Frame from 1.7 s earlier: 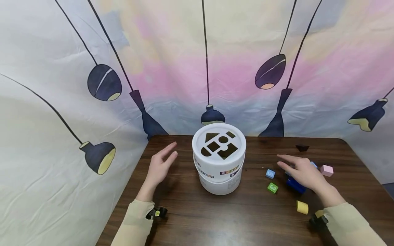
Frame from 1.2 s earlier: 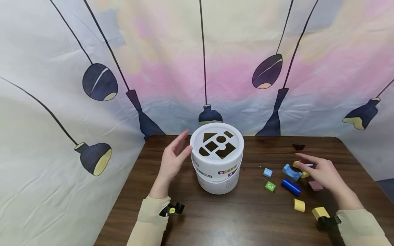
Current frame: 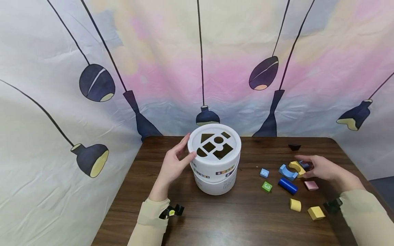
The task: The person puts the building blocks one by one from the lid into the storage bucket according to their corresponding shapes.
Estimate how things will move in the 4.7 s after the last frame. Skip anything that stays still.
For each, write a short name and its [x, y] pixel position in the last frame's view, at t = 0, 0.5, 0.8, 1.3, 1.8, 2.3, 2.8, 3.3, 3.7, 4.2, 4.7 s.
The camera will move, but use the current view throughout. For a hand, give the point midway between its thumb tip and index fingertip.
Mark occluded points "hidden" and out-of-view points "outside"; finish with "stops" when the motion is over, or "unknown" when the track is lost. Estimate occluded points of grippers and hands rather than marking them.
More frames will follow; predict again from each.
yellow arch block: [297, 167] [297, 169] [297, 168] [299, 168] [299, 160] [278, 153] [257, 144] [230, 144] [224, 147] stops
right hand: [295, 167] [295, 170] [296, 170] [296, 169] [296, 160] [276, 152] [255, 141] [226, 143] [219, 146] stops

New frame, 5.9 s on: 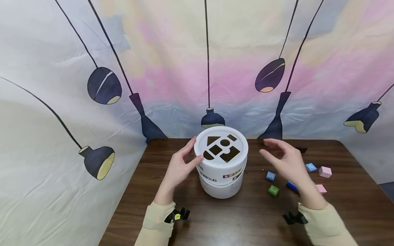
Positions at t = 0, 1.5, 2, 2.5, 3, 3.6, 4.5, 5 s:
dark blue cylinder block: [293, 187] [291, 186] [291, 186] [293, 179] [287, 169] [274, 149] [252, 136] [236, 134]
right hand: [258, 147] [283, 188] [285, 188] [285, 181] [277, 170] [266, 146] [247, 131] [231, 131]

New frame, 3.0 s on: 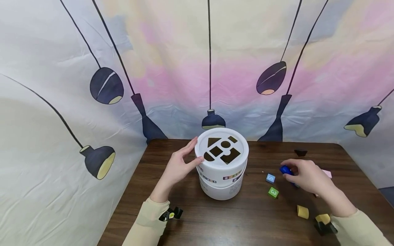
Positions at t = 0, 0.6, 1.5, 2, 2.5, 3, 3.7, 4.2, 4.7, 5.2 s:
dark blue cylinder block: [287, 171] [274, 151] [252, 138] [236, 135] [231, 137] [229, 139] hidden hidden hidden hidden
right hand: [277, 172] [266, 148] [248, 133] [231, 132] [224, 134] [222, 136] [224, 136] [251, 133] [289, 142] [320, 160]

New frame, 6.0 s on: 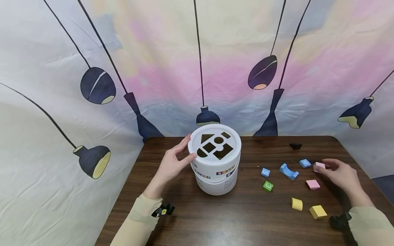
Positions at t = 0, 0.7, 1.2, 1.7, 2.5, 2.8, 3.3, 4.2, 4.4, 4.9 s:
pink cube block: [319, 167] [319, 167] [321, 165] [307, 150] [259, 138] [240, 139] [214, 142] [209, 144] [209, 144] hidden
right hand: [319, 165] [319, 166] [322, 164] [304, 148] [257, 137] [236, 139] [208, 143] [203, 145] stops

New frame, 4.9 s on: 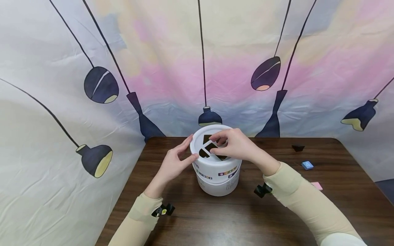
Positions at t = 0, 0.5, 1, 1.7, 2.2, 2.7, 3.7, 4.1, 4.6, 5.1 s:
light blue arch block: [291, 174] [291, 174] [291, 174] [291, 174] [291, 174] [291, 174] [291, 174] [290, 171] [289, 168] [283, 163]
right hand: [205, 146] [206, 146] [210, 142] [266, 141] [300, 156] [294, 171] [291, 177] [291, 173] [289, 165] [285, 161]

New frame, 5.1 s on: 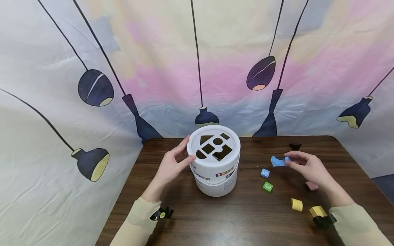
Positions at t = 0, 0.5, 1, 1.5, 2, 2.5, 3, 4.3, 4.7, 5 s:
light blue arch block: [280, 162] [275, 160] [269, 150] [259, 142] [246, 143] [232, 144] [227, 148] [224, 150] stops
right hand: [282, 160] [276, 159] [270, 151] [259, 141] [246, 139] [232, 140] [227, 143] [223, 145] stops

